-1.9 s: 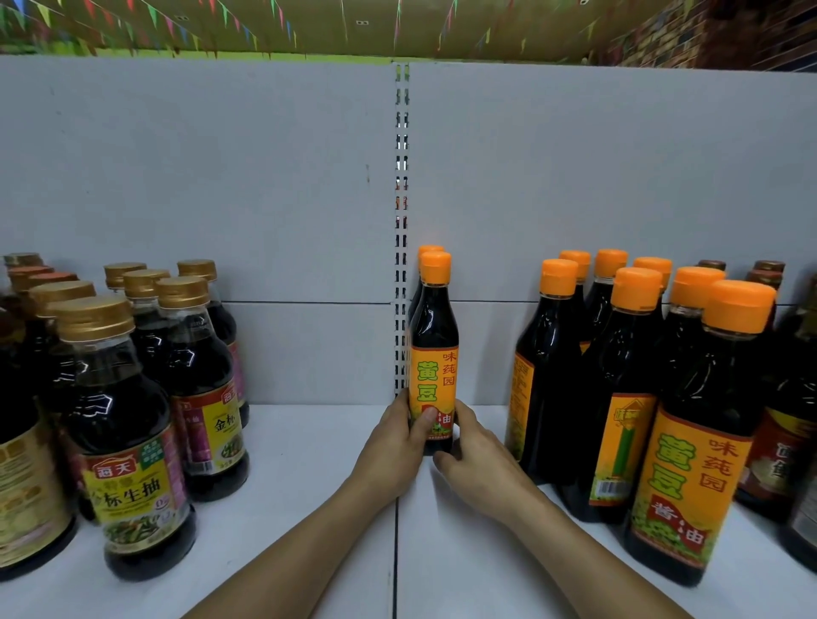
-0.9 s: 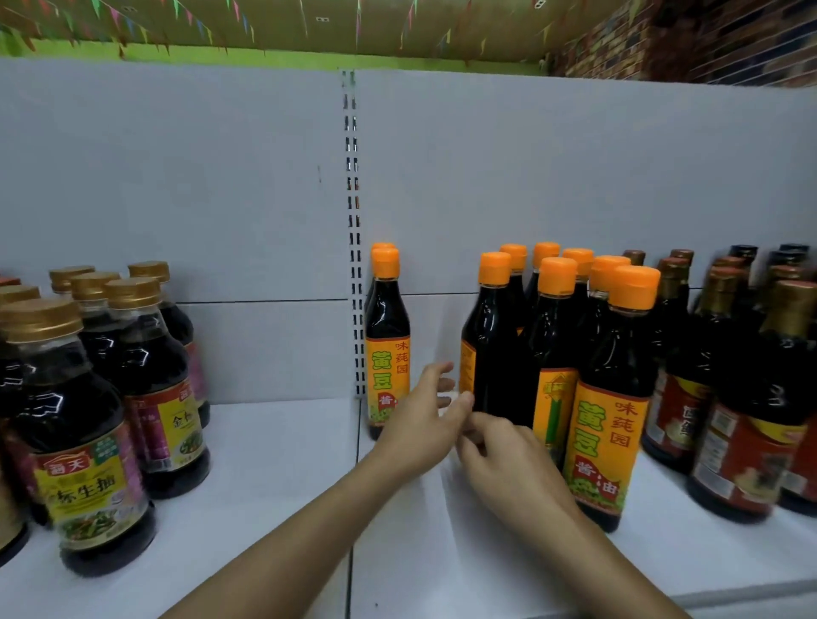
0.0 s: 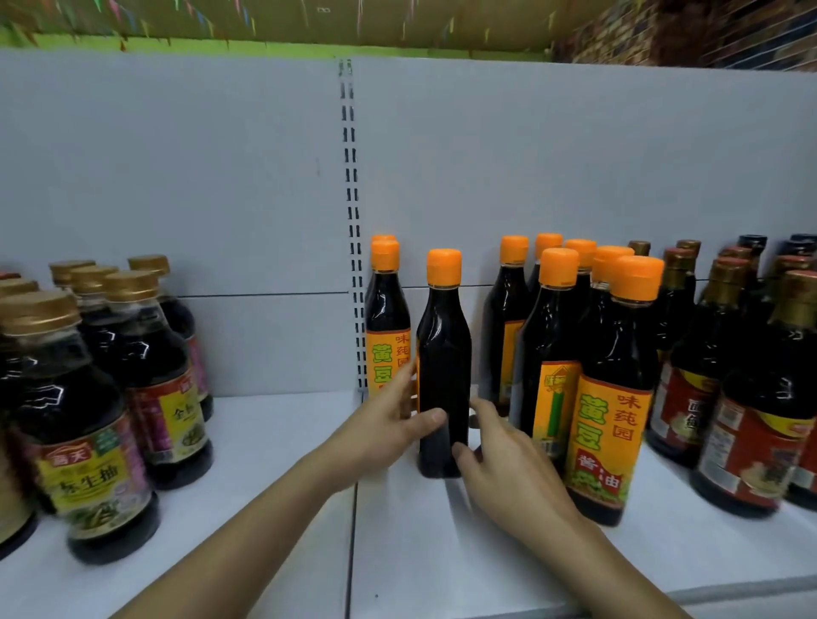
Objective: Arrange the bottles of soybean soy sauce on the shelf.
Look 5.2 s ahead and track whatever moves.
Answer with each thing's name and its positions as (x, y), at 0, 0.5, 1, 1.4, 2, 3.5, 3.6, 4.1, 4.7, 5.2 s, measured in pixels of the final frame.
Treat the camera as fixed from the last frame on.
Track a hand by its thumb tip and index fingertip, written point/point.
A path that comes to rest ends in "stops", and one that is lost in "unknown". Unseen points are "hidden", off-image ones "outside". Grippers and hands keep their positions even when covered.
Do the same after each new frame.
orange-capped soy sauce bottle: (443, 370) (401, 370) (389, 365) stops
orange-capped soy sauce bottle: (614, 396) (614, 396) (614, 396) (614, 396) (614, 396) (614, 396) (614, 396) (613, 395) (587, 405) (462, 400)
left hand: (439, 410)/(436, 353) (373, 393)/(375, 372) (407, 405)/(376, 358) (386, 394)/(381, 347) (397, 408)/(388, 362) (511, 434)/(516, 420) (538, 437)/(542, 415) (635, 447)/(589, 395) (600, 457)/(560, 407) (479, 450)/(447, 407)
right hand: (453, 438)/(459, 383) (412, 427)/(421, 396) (393, 409)/(413, 416) (404, 418)/(421, 389) (400, 408)/(401, 366) (506, 447)/(488, 425) (534, 451)/(515, 431) (653, 467)/(648, 470) (600, 478)/(614, 446) (475, 477)/(480, 434)

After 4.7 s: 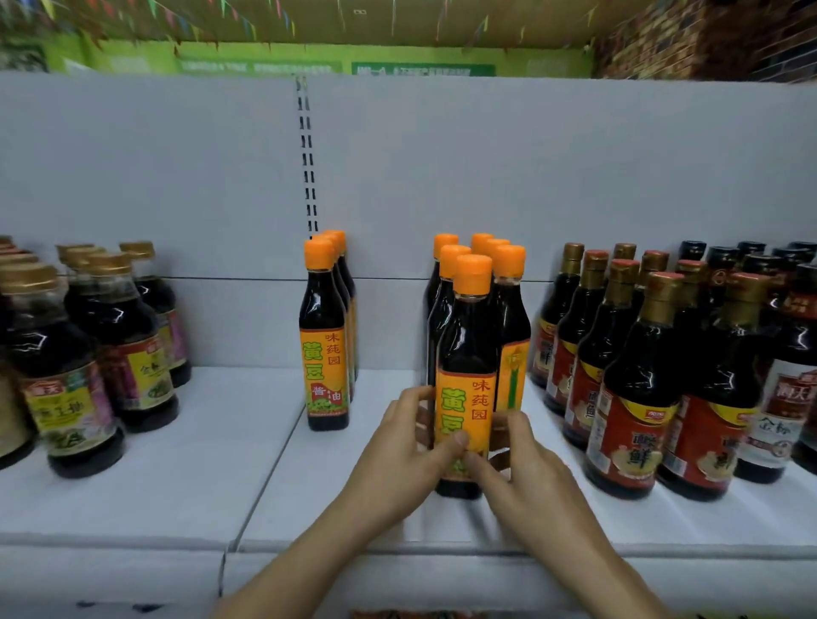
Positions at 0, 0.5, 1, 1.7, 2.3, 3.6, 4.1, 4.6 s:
orange-capped soy sauce bottle: (466, 382) (363, 371) (332, 364) (363, 363) (347, 360) (381, 328) (379, 316) (381, 310)
left hand: (465, 425)/(446, 383) (366, 412)/(348, 376) (330, 394)/(316, 358) (356, 396)/(353, 362) (370, 262)/(361, 207) (388, 250)/(377, 242) stops
right hand: (464, 443)/(481, 417) (360, 434)/(377, 402) (327, 420)/(349, 386) (352, 415)/(374, 370) (343, 301)/(366, 235) (369, 263)/(383, 242) (372, 255)/(386, 239) (376, 253)/(391, 237)

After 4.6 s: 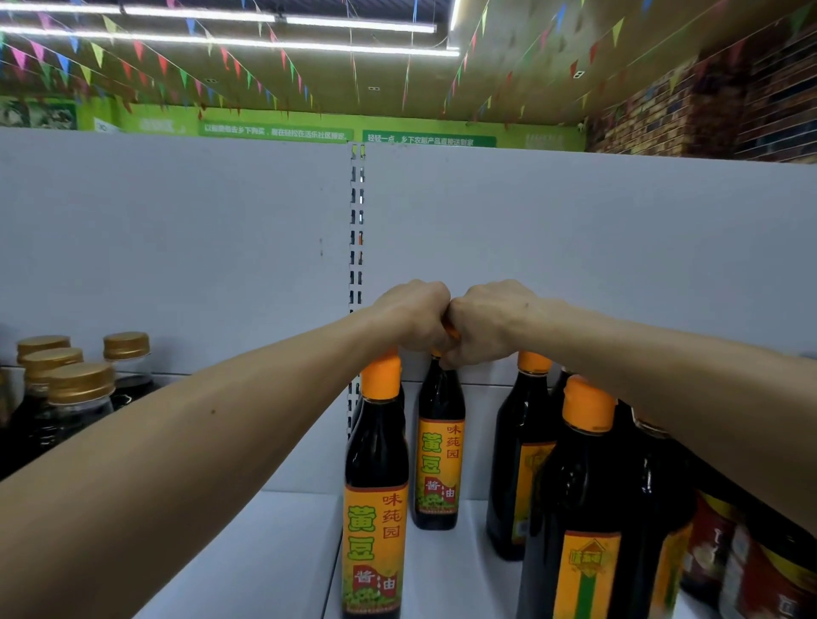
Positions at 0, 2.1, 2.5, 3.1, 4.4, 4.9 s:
orange-capped soy sauce bottle: (518, 453) (449, 465) (446, 459) (443, 461) (487, 478) (487, 478)
orange-capped soy sauce bottle: (576, 536) (576, 536) (576, 536) (576, 536) (527, 534) (478, 511)
left hand: (450, 349)/(437, 332) (479, 373)/(450, 357) (475, 376)/(449, 355) (471, 369)/(435, 353) (576, 435)/(516, 415) (524, 417)/(463, 370)

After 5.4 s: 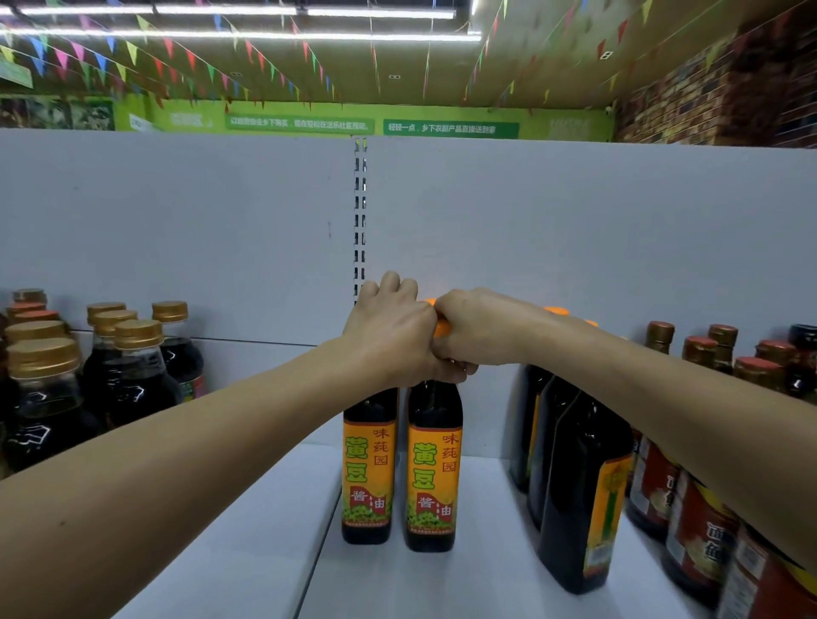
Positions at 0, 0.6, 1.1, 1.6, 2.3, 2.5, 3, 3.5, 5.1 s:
orange-capped soy sauce bottle: (588, 470) (588, 470) (588, 470) (603, 475) (596, 472) (584, 471) (538, 456) (534, 448) (510, 395)
left hand: (474, 364)/(423, 332) (491, 351)/(439, 313) (577, 348)/(538, 345) (618, 397)/(582, 384) (596, 478)/(560, 407) (573, 482)/(544, 445) (536, 494)/(496, 432) (545, 493)/(483, 436) (487, 416)/(460, 403)
right hand: (440, 341)/(448, 350) (443, 323)/(449, 334) (545, 335)/(565, 344) (600, 375)/(580, 355) (569, 410)/(579, 374) (583, 449)/(595, 395) (528, 503)/(548, 476) (507, 492)/(535, 482) (476, 498)/(455, 432)

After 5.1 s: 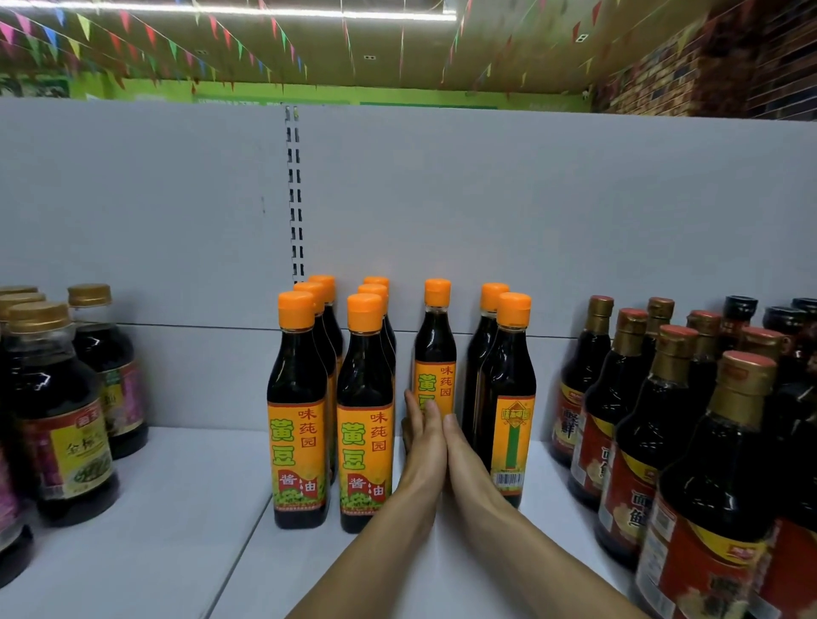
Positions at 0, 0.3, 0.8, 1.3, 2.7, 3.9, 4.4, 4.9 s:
orange-capped soy sauce bottle: (434, 370) (435, 368) (454, 377) stops
orange-capped soy sauce bottle: (506, 403) (506, 403) (506, 403) (507, 408) (440, 390) (440, 395) (430, 388) (430, 388)
orange-capped soy sauce bottle: (476, 370) (476, 370) (476, 370) (476, 370) (476, 370) (476, 370) (476, 370) (498, 381)
left hand: (429, 395)/(406, 383) (432, 395)/(412, 389) (462, 423)/(449, 404) (528, 457)/(483, 412) (456, 429)/(414, 399) (458, 461)/(402, 426) (519, 455)/(492, 430) (500, 427)/(468, 417)
right hand: (422, 478)/(402, 413) (425, 473)/(397, 411) (486, 437)/(455, 453) (494, 463)/(495, 424) (444, 472)/(459, 413) (454, 486)/(456, 435) (518, 449)/(518, 425) (502, 423)/(486, 426)

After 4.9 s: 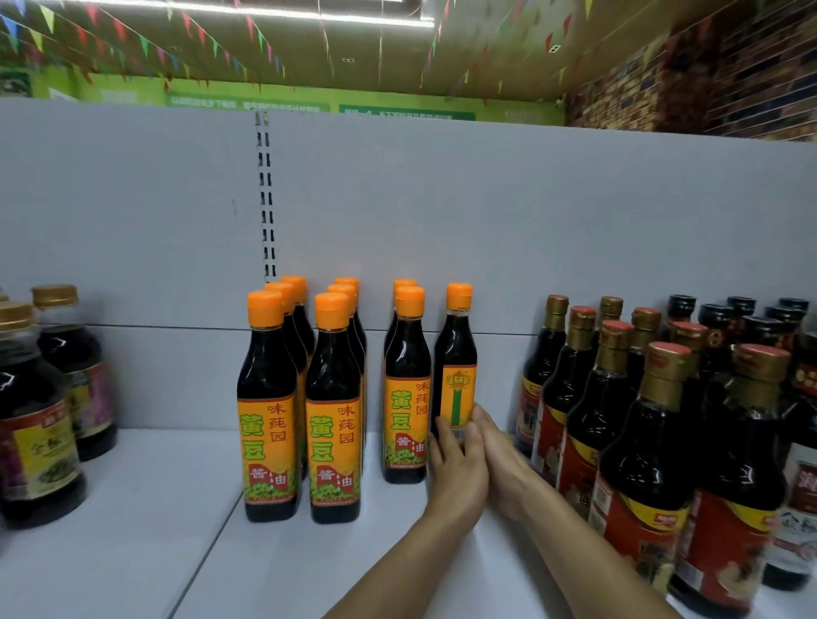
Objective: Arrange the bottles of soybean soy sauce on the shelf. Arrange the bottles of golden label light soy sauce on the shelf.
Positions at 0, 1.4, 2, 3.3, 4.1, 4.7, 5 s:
orange-capped soy sauce bottle: (454, 373) (420, 414) (412, 411) stops
gold-capped light soy sauce bottle: outside outside outside outside outside outside (42, 453)
left hand: (465, 419)/(436, 411) (409, 449)/(398, 431) (414, 454)/(392, 427) (337, 509)/(338, 468) outside outside (7, 491)/(11, 456)
right hand: (468, 416)/(454, 420) (410, 453)/(419, 442) (401, 470)/(414, 447) (352, 512)/(351, 495) outside outside (7, 503)/(58, 460)

